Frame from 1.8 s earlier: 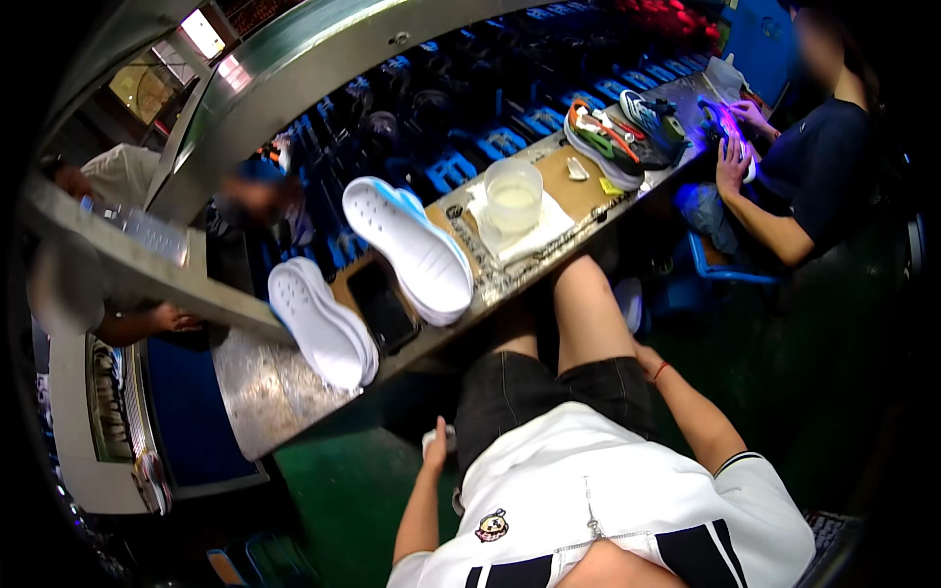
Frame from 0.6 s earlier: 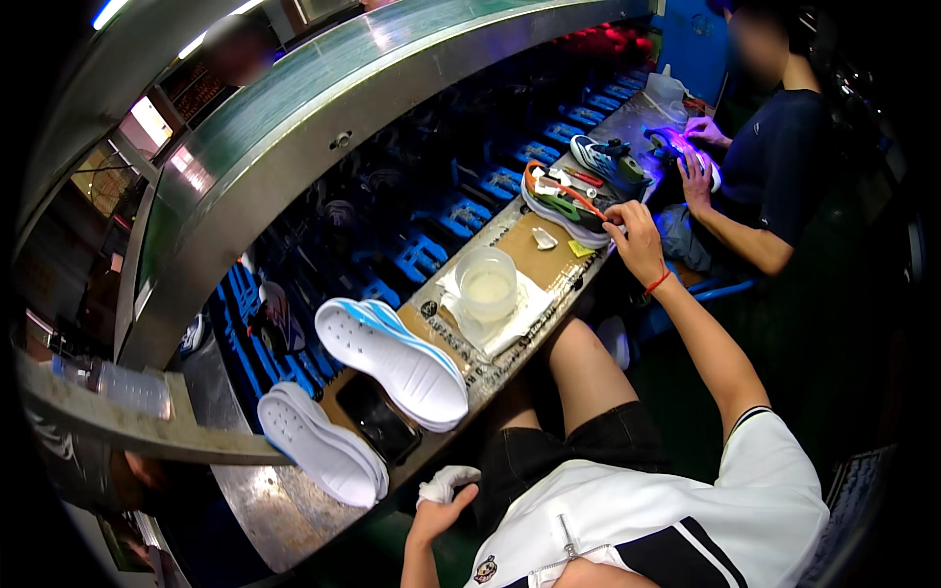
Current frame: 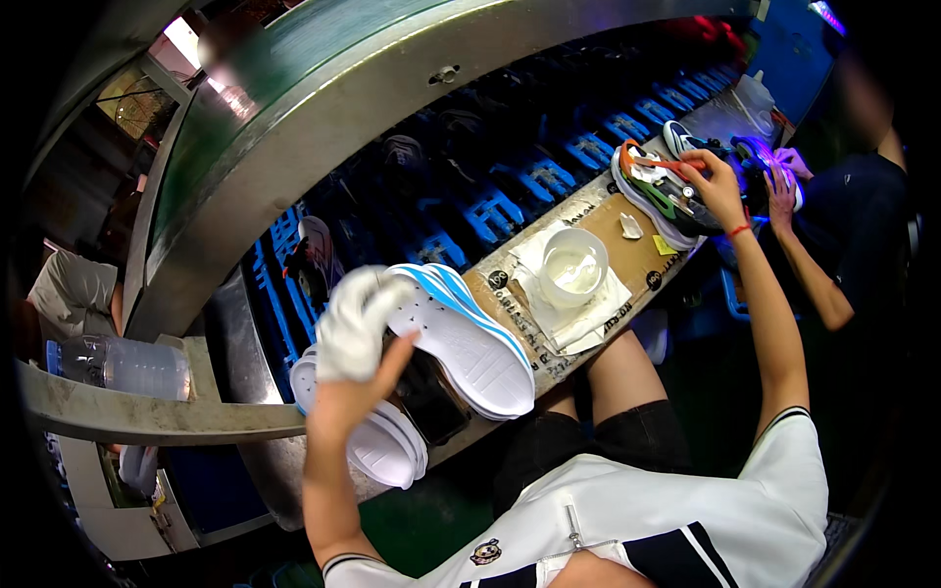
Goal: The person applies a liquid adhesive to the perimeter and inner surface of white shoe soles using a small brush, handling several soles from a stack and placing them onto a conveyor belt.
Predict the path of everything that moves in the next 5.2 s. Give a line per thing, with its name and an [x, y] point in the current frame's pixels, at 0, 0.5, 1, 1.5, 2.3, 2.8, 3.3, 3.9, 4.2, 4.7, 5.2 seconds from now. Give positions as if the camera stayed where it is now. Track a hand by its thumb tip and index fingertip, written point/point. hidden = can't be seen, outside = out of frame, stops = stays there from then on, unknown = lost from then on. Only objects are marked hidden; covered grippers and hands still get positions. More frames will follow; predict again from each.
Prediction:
orange-handled glue brush: [665, 165] [667, 169] [575, 243] [572, 237] [596, 222] [560, 250] [562, 222] [570, 315] [563, 209] [558, 335] [545, 340]
white sole with blue stripe: [460, 341] [447, 347] [456, 371] [449, 344] [494, 346] [522, 362] [523, 366] [491, 341] [504, 354] [443, 326] [444, 330]
left hand: [411, 341]/[408, 299] [377, 298]/[391, 276] [479, 473]/[473, 407] [424, 418]/[462, 360] [450, 379]/[499, 351] [469, 374]/[530, 360] [476, 377]/[536, 359] [451, 376]/[487, 344] [460, 390]/[502, 362] [420, 369]/[440, 330] [428, 378]/[454, 340]
right hand: [679, 167]/[678, 160] [694, 163]/[683, 171] [604, 230]/[598, 234] [597, 224]/[592, 229] [621, 201]/[609, 214] [591, 222]/[576, 230] [587, 206]/[578, 211] [596, 298]/[583, 302] [594, 198]/[581, 213] [586, 334]/[575, 328] [572, 309]/[556, 329]

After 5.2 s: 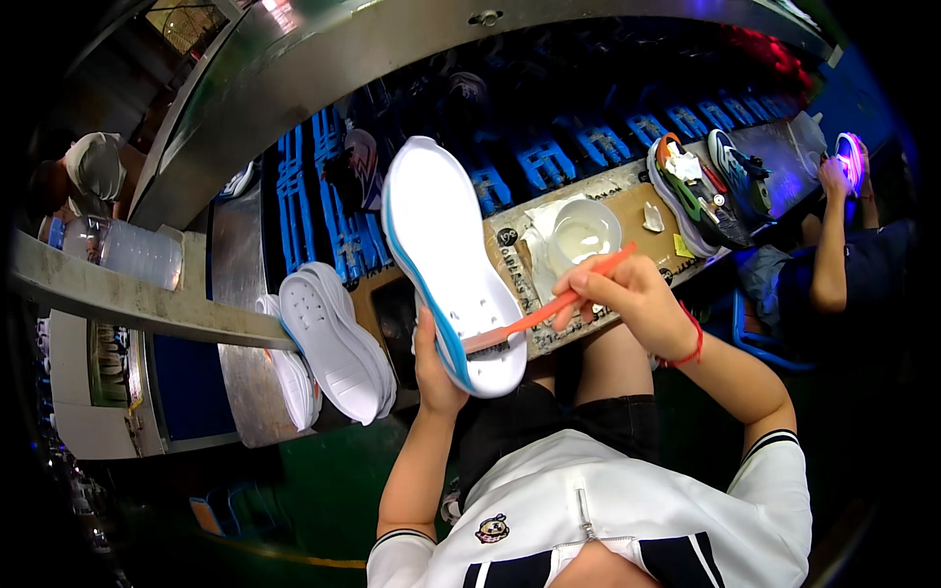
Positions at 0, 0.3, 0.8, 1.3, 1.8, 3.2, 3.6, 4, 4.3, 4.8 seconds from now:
orange-handled glue brush: [550, 309] [572, 162] [683, 128] [671, 251] [635, 216] [537, 281] [616, 193] [589, 312] [602, 183] [572, 289]
white sole with blue stripe: [448, 268] [499, 307] outside hidden hidden hidden hidden hidden hidden hidden
white sole with blue stripe: [453, 256] [453, 256] [453, 256] [458, 288] [390, 206] [521, 325] [511, 303] [498, 286] [507, 303] [454, 259]
left hand: [416, 310]/[454, 279] [438, 338]/[500, 314] outside [414, 228]/[431, 192] [332, 331]/[336, 282] [455, 308]/[531, 319] [456, 317]/[514, 306] [450, 310]/[495, 290] [452, 320]/[519, 304] [420, 288]/[452, 259]
right hand: [580, 275]/[559, 292] [597, 143]/[578, 156] [725, 133]/[696, 125] [701, 244]/[682, 244] [650, 201]/[637, 210] [554, 274]/[540, 273] [639, 197]/[628, 190] [615, 286]/[598, 293] [634, 164]/[613, 173] [595, 289]/[582, 281]

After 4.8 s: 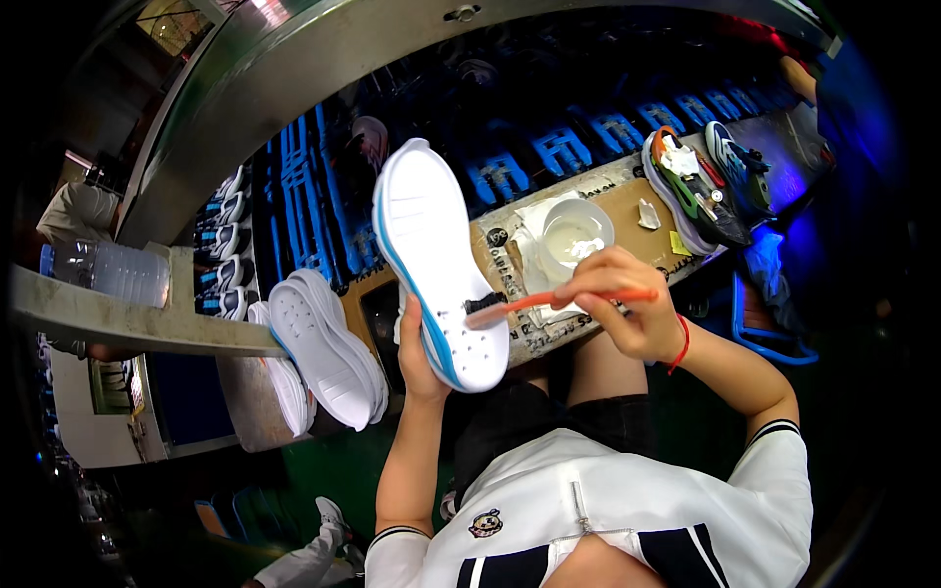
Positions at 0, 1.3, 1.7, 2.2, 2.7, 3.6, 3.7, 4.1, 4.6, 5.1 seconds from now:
orange-handled glue brush: [556, 298] [572, 176] [692, 204] [650, 280] [659, 255] [639, 213] [634, 213] [622, 220] [613, 219] [565, 246]
white sole with blue stripe: [437, 268] [477, 323] [423, 119] outside outside hidden hidden hidden hidden hidden
white sole with blue stripe: [436, 253] [436, 253] [436, 253] [457, 292] [406, 199] [403, 295] [431, 297] [456, 307] [497, 328] [507, 339]
left hand: [403, 299]/[436, 266] [422, 349]/[483, 319] [349, 128]/[400, 73] [444, 230]/[443, 190] [345, 277]/[348, 239] [359, 338]/[413, 301] [381, 329]/[434, 298] [416, 327]/[465, 303] [451, 325]/[518, 324] [457, 325]/[534, 335]
right hand: [579, 299]/[566, 290] [594, 162]/[578, 172] [741, 195]/[709, 190] [683, 265]/[662, 269] [691, 245]/[671, 246] [666, 195]/[649, 202] [654, 196]/[640, 204] [641, 200]/[629, 208] [639, 199]/[620, 208] [583, 240]/[569, 241]

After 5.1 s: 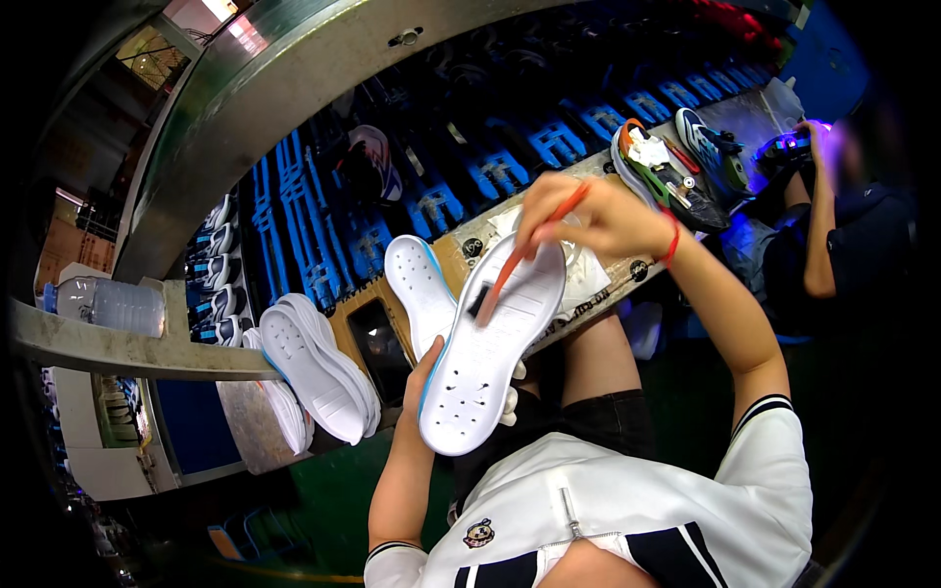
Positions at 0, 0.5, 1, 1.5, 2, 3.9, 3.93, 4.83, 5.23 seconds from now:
orange-handled glue brush: [525, 250] [560, 251] [538, 353] [550, 176] [521, 339] [628, 272] [626, 269] [591, 216] [582, 209]
white sole with blue stripe: [488, 345] [469, 306] [441, 308] [472, 337] [389, 291] hidden hidden hidden hidden
white sole with blue stripe: [421, 291] [421, 291] [421, 291] [421, 291] [421, 291] [396, 267] [389, 250] [426, 291] [460, 310]
left hand: [434, 336]/[510, 339] [426, 328]/[469, 308] [404, 330]/[445, 306] [420, 348]/[486, 332] [367, 315]/[391, 283] [349, 227]/[347, 220] [333, 222]/[334, 216] [412, 396]/[430, 323] [406, 355]/[476, 314]
right hand: [540, 243]/[529, 245] [583, 251]/[571, 247] [566, 321]/[548, 328] [567, 169]/[552, 178] [545, 338]/[533, 330] [659, 254]/[636, 260] [658, 252]/[635, 259] [606, 195]/[597, 207] [612, 177]/[594, 192]

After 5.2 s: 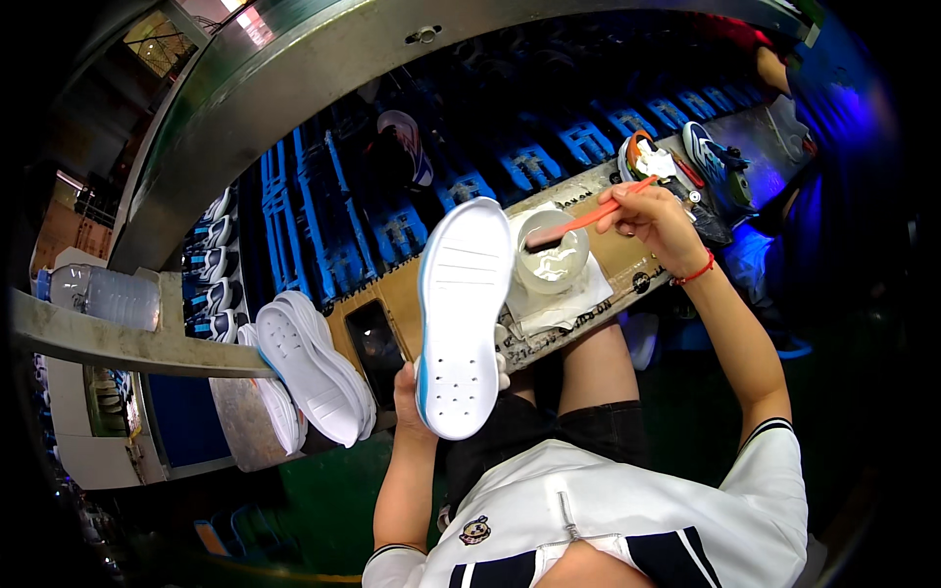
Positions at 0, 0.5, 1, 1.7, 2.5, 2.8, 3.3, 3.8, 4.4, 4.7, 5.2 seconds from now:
orange-handled glue brush: [588, 218] [513, 296] [563, 264] [533, 270] [514, 240] [529, 173] [630, 222] [611, 259] [589, 268] [598, 270] [605, 268]
white sole with blue stripe: [462, 318] [489, 345] [467, 313] [441, 311] [443, 332] [455, 340] outside hidden hidden hidden hidden
stack of white soles: [316, 369] [316, 369] [316, 369] [316, 369] [316, 369] [316, 369] [316, 369] [314, 372] [307, 378] [312, 378] [450, 319]
left hand: [404, 361]/[475, 321] [423, 352]/[495, 342] [419, 359]/[460, 331] [400, 356]/[441, 325] [411, 372]/[459, 343] [404, 382]/[462, 351] [205, 22]/outside [338, 406]/[314, 405] [342, 396]/[343, 384] [367, 414]/[364, 389] [488, 351]/[480, 331]
right hand: [621, 186]/[601, 201] [523, 288]/[509, 288] [587, 263]/[574, 257] [559, 268]/[545, 264] [535, 207]/[521, 224] [562, 149]/[537, 158] [670, 214]/[645, 214] [642, 245]/[620, 249] [624, 256]/[605, 256] [634, 260]/[609, 257] [639, 256]/[617, 257]

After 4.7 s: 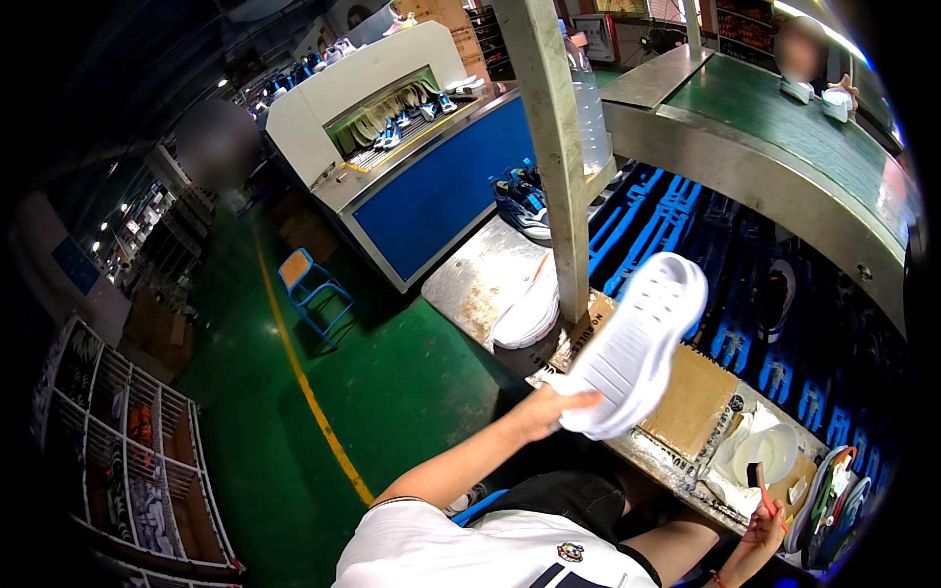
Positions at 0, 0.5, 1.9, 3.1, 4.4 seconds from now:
orange-handled glue brush: [765, 495] [769, 498] [775, 520] [802, 471] [786, 430]
stack of white soles: [635, 345] [710, 420] [750, 449] stops
white sole with blue stripe: hidden hidden [712, 374] [721, 402] [699, 438]
left hand: [599, 399]/[605, 383] [677, 461]/[682, 445] [707, 292]/[726, 279] [698, 400]/[705, 409] [679, 406]/[704, 452]
right hand: [782, 512]/[775, 496] [787, 513]/[779, 500] [791, 534]/[784, 523] [819, 472]/[807, 469] [805, 425]/[792, 423]

